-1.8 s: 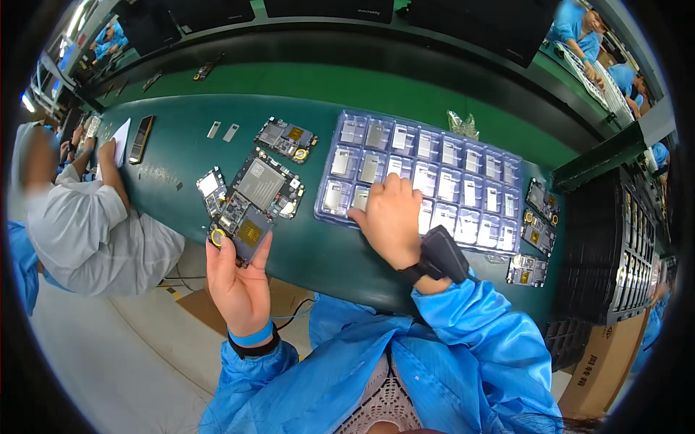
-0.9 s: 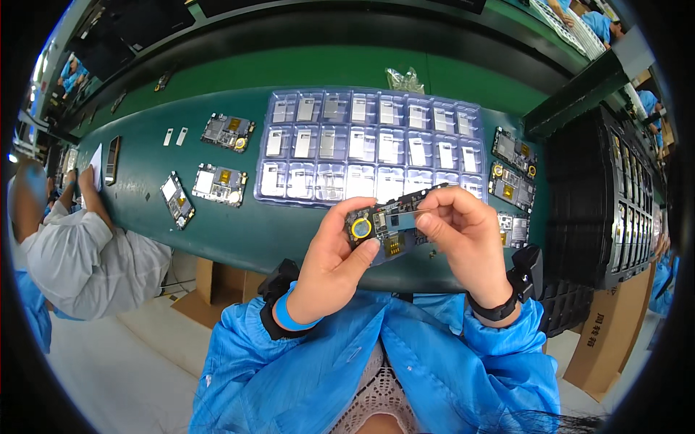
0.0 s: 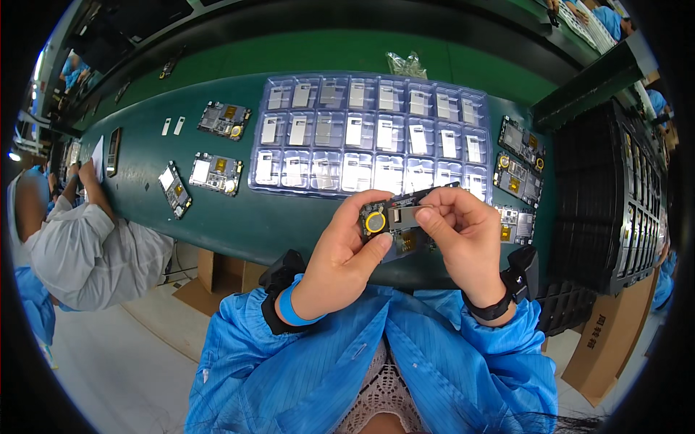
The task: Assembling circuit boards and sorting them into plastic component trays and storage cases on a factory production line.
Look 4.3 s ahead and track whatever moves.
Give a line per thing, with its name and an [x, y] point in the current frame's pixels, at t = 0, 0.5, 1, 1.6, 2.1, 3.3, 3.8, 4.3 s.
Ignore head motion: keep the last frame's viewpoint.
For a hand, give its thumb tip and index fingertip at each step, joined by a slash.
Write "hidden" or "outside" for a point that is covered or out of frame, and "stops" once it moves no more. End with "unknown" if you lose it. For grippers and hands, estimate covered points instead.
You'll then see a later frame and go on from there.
circuit board with yellow ring: [410, 221] [409, 215] [413, 219] [413, 225] [414, 225] [495, 244] [665, 201] [649, 185]
small metal shield cover: [407, 216] [405, 218] [406, 220] [408, 223] [408, 223] [499, 234] [670, 196] hidden
left hand: [388, 239]/[389, 195] [389, 225]/[384, 204] [389, 225]/[383, 204] [391, 230]/[385, 209] [393, 224]/[386, 205] [482, 224]/[486, 209] [432, 162]/[425, 146] [386, 147]/[375, 137]
right hand: [420, 212]/[422, 206] [417, 216]/[429, 210] [421, 218]/[446, 193] [428, 216]/[441, 203] [424, 218]/[439, 205] [521, 244]/[525, 230] [670, 211]/[671, 208] [649, 197]/[649, 196]

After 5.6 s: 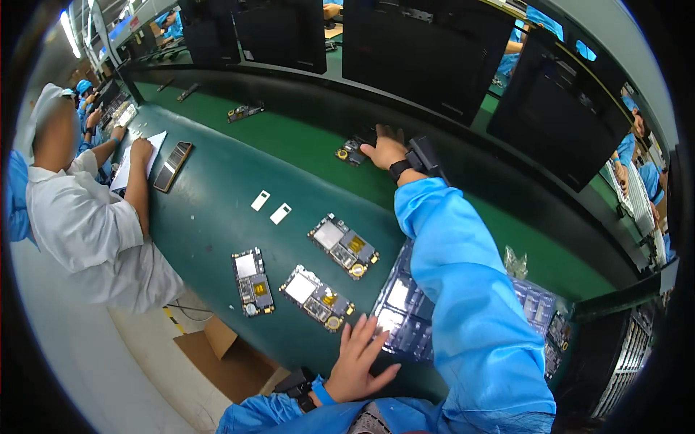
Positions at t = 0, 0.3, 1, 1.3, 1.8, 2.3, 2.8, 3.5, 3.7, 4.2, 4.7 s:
circuit board with yellow ring: [356, 149] [357, 148] [395, 238] [378, 321] [284, 304] [443, 382] [476, 389] [485, 393] stops
small metal shield cover: hidden hidden hidden hidden [430, 248] [466, 385] [481, 384] [484, 385] [483, 385] [482, 387] [486, 392]
left hand: [397, 367]/[387, 333] [395, 365]/[383, 331] [371, 357]/[344, 318] [360, 360]/[338, 314] [277, 365]/[246, 328] [419, 389]/[414, 352] [461, 397]/[463, 366] [468, 401]/[474, 371] [469, 401]/[473, 371] [471, 398]/[473, 375] [470, 396]/[471, 380]
right hand: [362, 150]/[376, 128] [357, 159]/[381, 125] [438, 228]/[434, 227] [485, 277]/[476, 275] [429, 256]/[439, 252] [480, 381]/[477, 371] [490, 385]/[496, 376] [494, 385]/[498, 378] [493, 385]/[498, 377] [493, 385]/[500, 381] [493, 390]/[502, 390]

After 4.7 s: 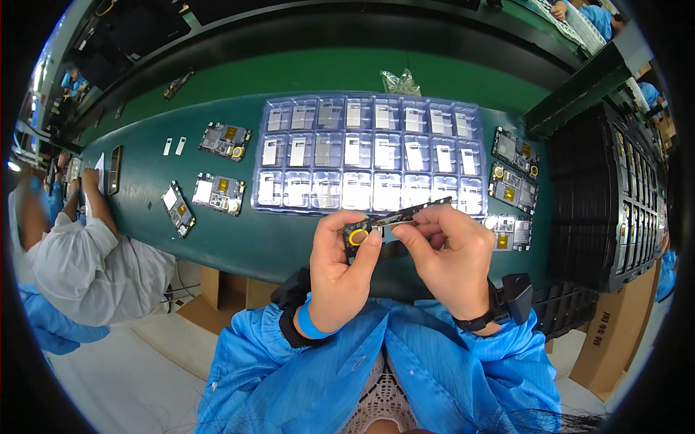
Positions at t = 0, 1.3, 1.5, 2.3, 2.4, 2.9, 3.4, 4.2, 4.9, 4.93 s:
circuit board with yellow ring: [395, 228] [402, 236] [419, 238] hidden hidden [652, 187] [654, 194] stops
small metal shield cover: [393, 230] [398, 229] [417, 230] hidden hidden hidden hidden hidden hidden hidden
black plastic compartment tray: hidden hidden hidden [584, 305] [584, 305] hidden hidden [579, 316] [582, 394] [584, 396]
left hand: [377, 241]/[363, 216] [383, 231]/[372, 209] [406, 232]/[396, 205] [403, 190]/[394, 168] [394, 190]/[385, 169] [380, 189]/[367, 175] [375, 186]/[366, 174] [399, 202]/[396, 183] [515, 266]/[513, 246] [524, 271]/[522, 249]
right hand: [403, 226]/[420, 226] [415, 226]/[428, 212] [432, 232]/[443, 217] unknown

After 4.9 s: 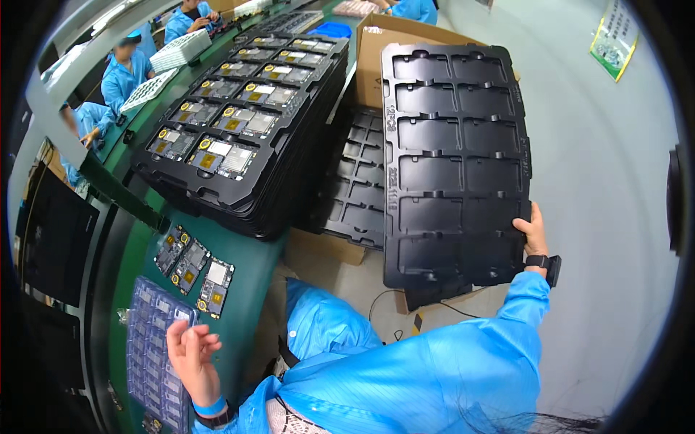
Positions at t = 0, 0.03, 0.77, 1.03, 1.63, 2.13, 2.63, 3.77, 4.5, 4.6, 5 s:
black plastic compartment tray: [456, 168] [459, 166] [238, 197] [237, 114] [238, 115] [196, 118] stops
circuit board with yellow ring: [122, 419] [122, 419] [122, 419] [122, 419] [122, 419] [122, 419] [122, 419] [153, 386] outside outside outside
left hand: [188, 331]/[184, 321] [188, 329]/[184, 317] [167, 297]/[154, 253] [178, 216]/[171, 201] [188, 174]/[186, 205] [159, 219]/[176, 247] [173, 413]/[173, 413] [183, 426]/[167, 425] outside outside outside
right hand: [512, 218]/[517, 200] [516, 219]/[521, 199] [410, 66]/[409, 30] [386, 43]/[406, 41] [322, 58]/[330, 52] [308, 42]/[323, 34] [91, 354]/[81, 343] [132, 394]/[127, 397] [164, 400]/[158, 385] stops

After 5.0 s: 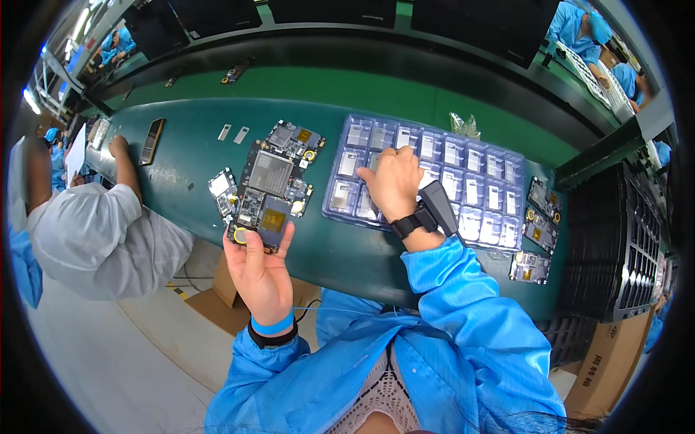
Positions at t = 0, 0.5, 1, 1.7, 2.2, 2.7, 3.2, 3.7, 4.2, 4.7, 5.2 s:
circuit board with yellow ring: [264, 197] [272, 202] [404, 226] [465, 247] [466, 250] [468, 250] [470, 250] [471, 249] [471, 240] [477, 246] [472, 252]
small metal shield cover: hidden [374, 164] [471, 208] [468, 240] [468, 243] [469, 242] stops
left hand: [247, 233]/[238, 211] [248, 236]/[243, 214] [376, 232]/[380, 215] [449, 251]/[451, 229] unknown
right hand: [368, 171]/[386, 163] [376, 170]/[384, 158] [474, 209]/[469, 189] [478, 242]/[476, 233] [476, 245]/[475, 238] [478, 244]/[477, 237] [480, 243]/[479, 236] [480, 242]/[480, 235] [479, 241]/[491, 239] [498, 227]/[520, 218] [481, 246]/[492, 237]

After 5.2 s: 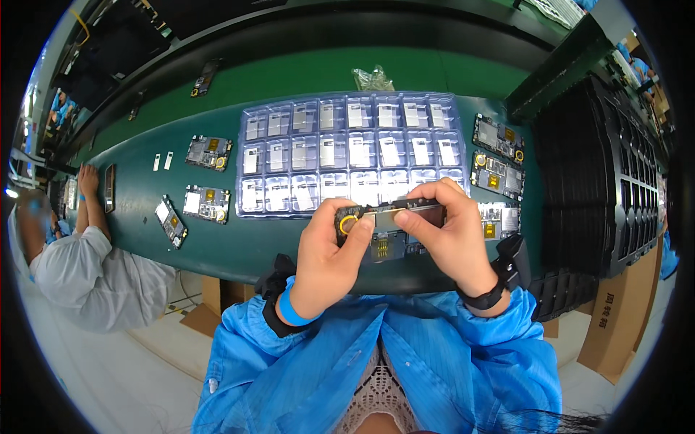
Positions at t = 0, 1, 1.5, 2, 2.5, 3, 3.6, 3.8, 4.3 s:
circuit board with yellow ring: [391, 227] [609, 137] hidden hidden hidden hidden hidden hidden hidden
small metal shield cover: [386, 220] [614, 131] hidden hidden hidden hidden hidden hidden hidden
circuit board with yellow ring: [205, 78] [205, 78] [205, 78] [205, 78] [228, 75] [178, 171] [141, 234] [163, 223] [266, 239]
small metal shield cover: hidden hidden hidden hidden hidden hidden hidden [254, 140] [331, 210]
left hand: [370, 220]/[362, 212] [376, 200]/[373, 177] [271, 195]/[269, 182] [282, 206]/[270, 190] [280, 209]/[270, 198] [202, 206]/[208, 187] [155, 263]/[145, 245] [164, 260]/[146, 240] [291, 245]/[272, 209]
right hand: [400, 218]/[413, 203] [621, 151]/[623, 141] [633, 144]/[639, 133] [241, 78]/[248, 59] [248, 71]/[262, 52] [236, 133]/[247, 136] [246, 163]/[261, 155] [251, 150]/[259, 144] [344, 209]/[341, 192]

